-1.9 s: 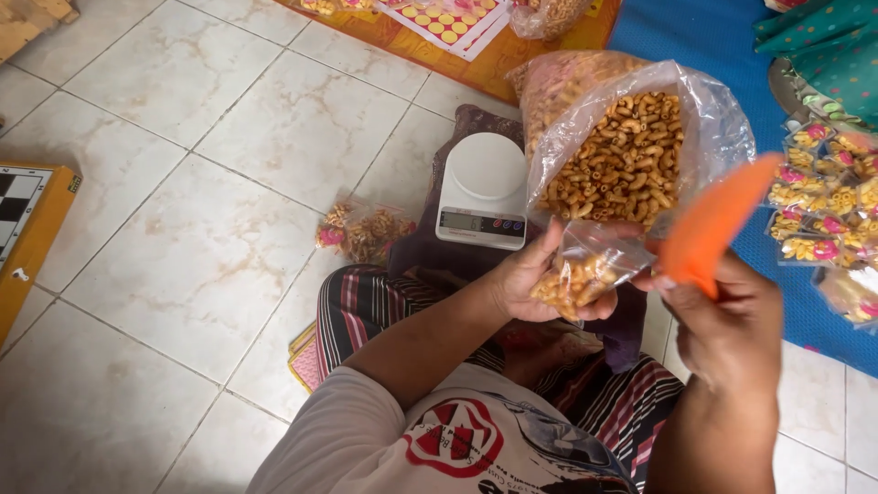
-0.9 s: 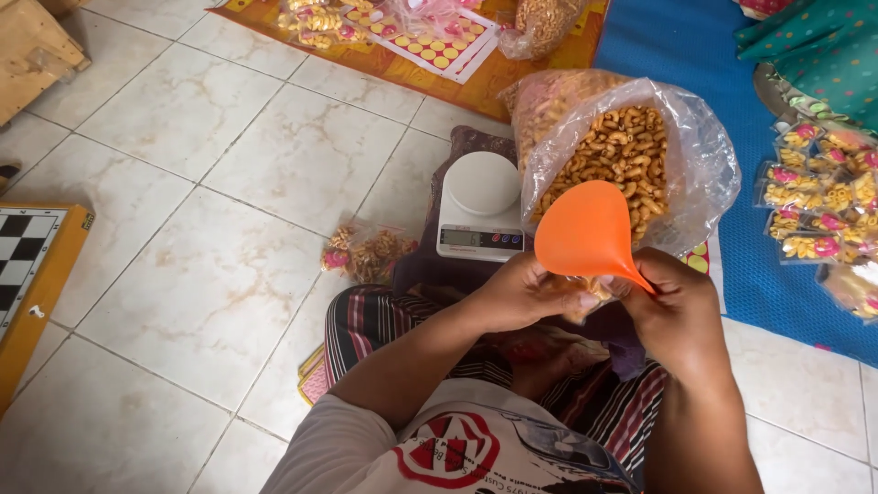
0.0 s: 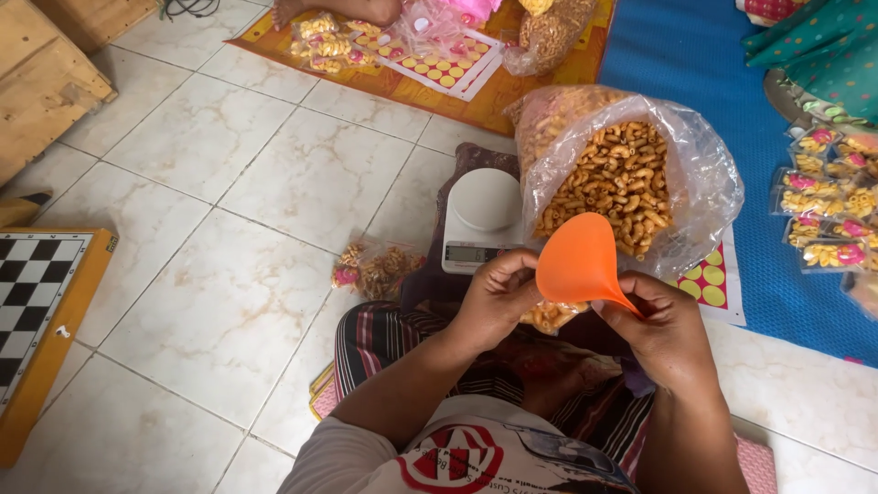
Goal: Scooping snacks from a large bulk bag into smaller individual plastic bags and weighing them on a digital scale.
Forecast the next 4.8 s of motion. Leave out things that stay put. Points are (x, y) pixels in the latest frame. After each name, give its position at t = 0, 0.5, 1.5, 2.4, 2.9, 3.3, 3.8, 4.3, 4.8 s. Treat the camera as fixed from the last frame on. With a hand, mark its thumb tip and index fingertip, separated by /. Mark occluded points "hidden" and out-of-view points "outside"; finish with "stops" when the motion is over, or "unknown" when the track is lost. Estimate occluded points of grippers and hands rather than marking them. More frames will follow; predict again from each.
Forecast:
orange plastic scoop: (580, 263) (594, 275) (548, 334) (717, 316) (567, 348) (492, 363) (477, 362) (582, 321) (672, 267)
small clear snack bag with pink sticker: (551, 314) (546, 309) (501, 361) (485, 208) (485, 208) (485, 201) (437, 185) (330, 227) (330, 227)
small clear snack bag with pink sticker: hidden hidden hidden hidden hidden hidden hidden (542, 356) (585, 323)
left hand: (551, 287)/(553, 280) (545, 287)/(546, 284) (507, 334)/(509, 340) (464, 253)/(474, 214) (400, 256)/(427, 170) (483, 227)/(489, 212) (456, 210)/(448, 197) (514, 331)/(522, 301) (594, 299)/(613, 292)
right hand: (599, 309)/(596, 293) (591, 318)/(589, 292) (551, 346)/(544, 337) (672, 352)/(661, 341) unknown

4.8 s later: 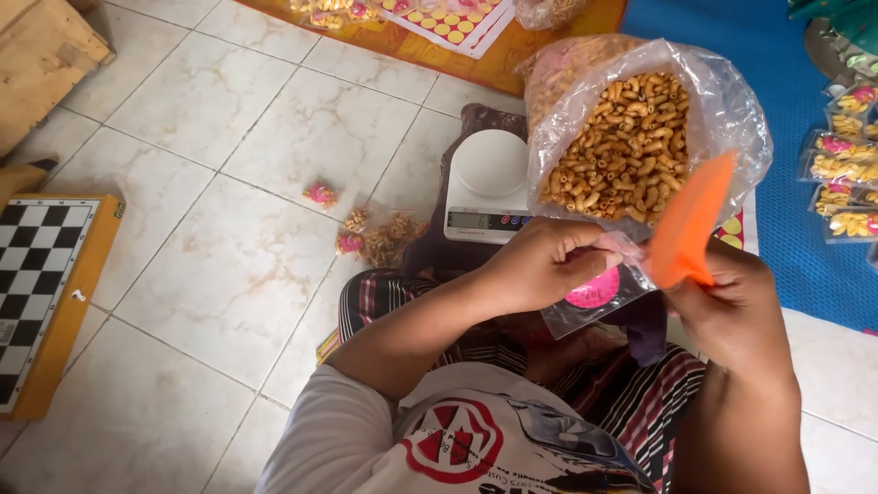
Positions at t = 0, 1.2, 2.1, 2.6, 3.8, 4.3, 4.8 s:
orange plastic scoop: (690, 226) (681, 203) (657, 207) (688, 186) (654, 114) (620, 133) (667, 142)
small clear snack bag with pink sticker: (594, 287) (606, 211) (586, 243) (587, 247) (545, 242) (559, 258) (590, 224)
left hand: (603, 261)/(624, 254) (603, 245)/(612, 240) (604, 240)/(587, 248) (575, 236)/(579, 233) (567, 267)/(557, 256) (558, 256)/(543, 248) (605, 183)/(613, 175)
right hand: (657, 273)/(652, 263) (593, 252)/(614, 253) (586, 259)/(599, 259) (632, 244)/(641, 219) (682, 167)/(690, 135) (654, 177)/(650, 176) (735, 209)/(741, 183)

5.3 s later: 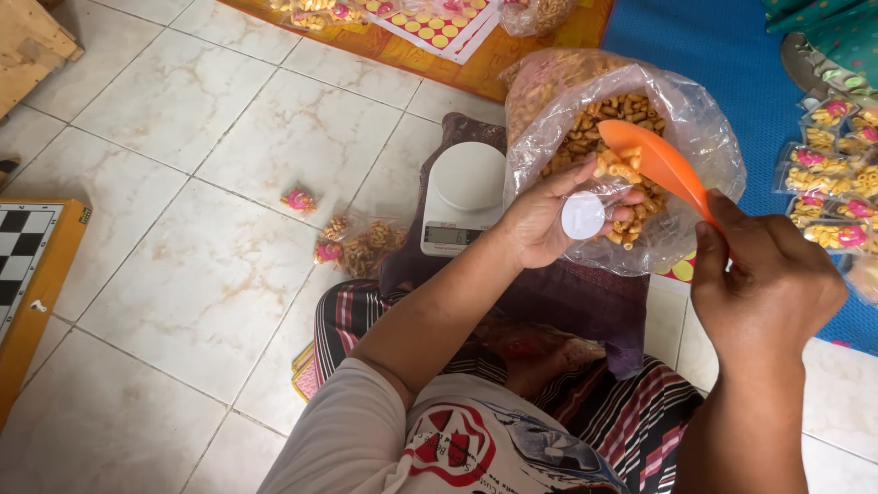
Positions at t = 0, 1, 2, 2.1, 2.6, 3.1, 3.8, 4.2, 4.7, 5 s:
orange plastic scoop: (656, 161) (630, 108) (638, 144) (650, 164) (580, 152) (619, 163) (648, 151) (666, 156) (682, 157) (600, 197)
small clear snack bag with pink sticker: (586, 214) (613, 205) (576, 202) (533, 218) (512, 248) (566, 243) (590, 205) (602, 197) (600, 232) (590, 249)
left hand: (588, 160)/(617, 168) (624, 202)/(622, 130) (577, 204)/(589, 142) (522, 198)/(553, 162) (503, 221)/(523, 189) (563, 216)/(579, 195) (594, 159)/(615, 168) (596, 173)/(605, 145) (586, 213)/(618, 182) (549, 251)/(592, 189)
right hand: (716, 224)/(730, 194) (646, 189)/(644, 177) (676, 233)/(694, 187) (705, 242)/(719, 196) (602, 196)/(599, 180) (665, 218)/(667, 193) (712, 216)/(715, 190) (737, 225)/(742, 197) (660, 259)/(672, 226) (646, 245)/(652, 231)

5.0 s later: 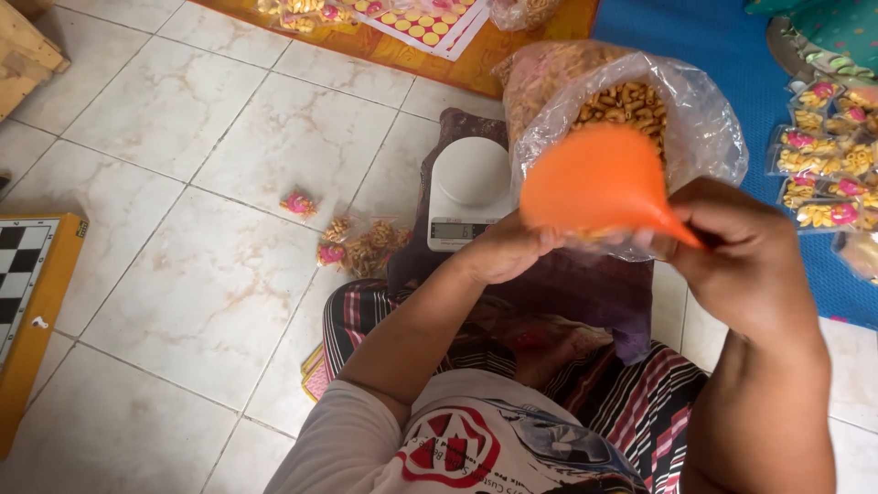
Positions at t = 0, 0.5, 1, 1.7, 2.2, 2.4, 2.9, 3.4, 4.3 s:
orange plastic scoop: (601, 185) (592, 176) (571, 165) (638, 142) (675, 139) (789, 142) (619, 177) (618, 193) (812, 399)
small clear snack bag with pink sticker: (593, 239) (540, 241) (523, 249) (583, 209) (594, 189) (605, 215) (583, 261) (610, 265) (509, 234)
left hand: (551, 243)/(591, 178) (540, 248)/(567, 202) (526, 237)/(544, 192) (606, 158)/(604, 153) (621, 184)/(586, 119) (616, 213)/(617, 129) (608, 231)/(624, 203) (582, 275)/(590, 222) (519, 246)/(522, 211)
right hand: (648, 232)/(655, 218) (648, 245)/(651, 198) (607, 199)/(605, 192) (702, 209)/(710, 176) (724, 213)/(745, 182) (691, 236)/(707, 197) (633, 232)/(629, 220) (656, 256)/(659, 246) (799, 322)/(817, 300)

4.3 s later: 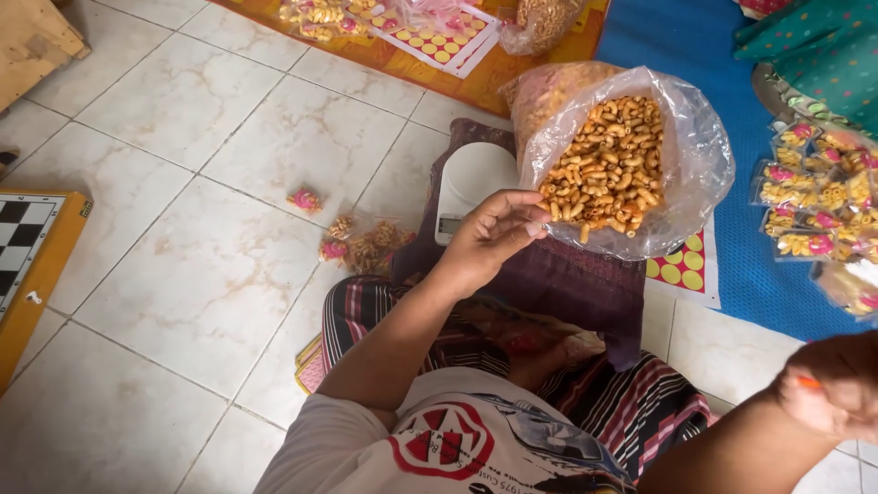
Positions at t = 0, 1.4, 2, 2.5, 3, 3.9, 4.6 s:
orange plastic scoop: (808, 383) (677, 197) (595, 163) (655, 159) (680, 137) (590, 154) (579, 160)
small clear snack bag with pink sticker: (528, 220) (532, 260) (560, 254) (588, 235) (612, 177) (549, 215) (528, 251)
left hand: (537, 231)/(541, 199) (519, 217)/(552, 197) (563, 219)/(576, 189) (603, 195)/(599, 178) (640, 180)/(602, 133) (555, 198)/(537, 144) (545, 231)/(527, 180)
right hand: (796, 311)/(814, 290) (725, 245)/(731, 224) (635, 203)/(633, 200) (725, 214)/(728, 195) (739, 206)/(755, 177) (618, 197)/(622, 199) (604, 200)/(610, 202)

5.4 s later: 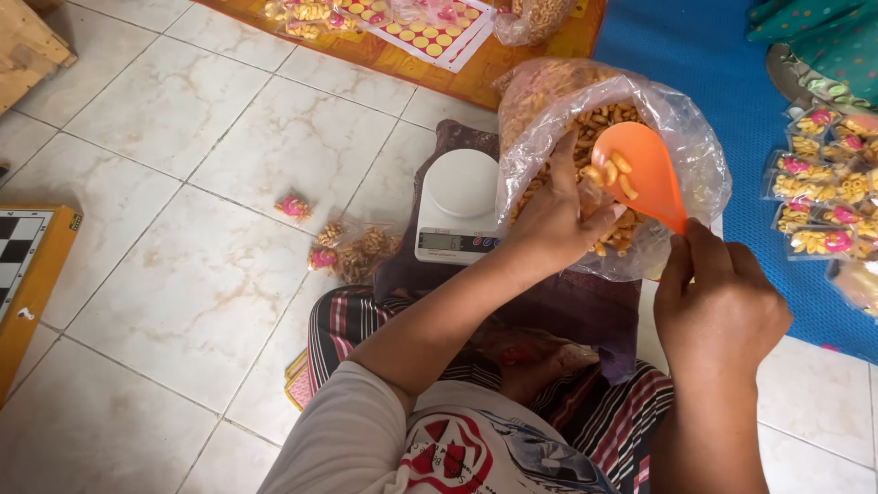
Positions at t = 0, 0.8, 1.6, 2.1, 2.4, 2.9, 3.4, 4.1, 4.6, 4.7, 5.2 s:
orange plastic scoop: (641, 173) (641, 168) (612, 154) (614, 187) (559, 234) (581, 241) (576, 229) (605, 217) (619, 219) (611, 212) (576, 218)
small clear snack bag with pink sticker: (591, 203) (601, 188) (603, 234) (579, 261) (550, 316) (551, 331) (543, 311) (534, 304) (543, 296) stops
left hand: (606, 213)/(561, 135) (622, 196)/(578, 116) (608, 281)/(619, 194) (575, 295)/(596, 247) (566, 314)/(583, 282) (559, 325)/(576, 299) (548, 295)/(557, 289) (533, 282)/(534, 272) (535, 274)/(530, 274) (536, 270)/(531, 271) (546, 272)/(546, 270)
right hand: (691, 243)/(698, 222) (681, 239)/(695, 219) (645, 226)/(655, 211) (625, 263)/(625, 231) (595, 294)/(594, 262) (595, 309)/(603, 274) (581, 296)/(595, 268) (578, 299)/(588, 291) (578, 290)/(594, 285) (577, 290)/(588, 281) (560, 286)/(570, 270)

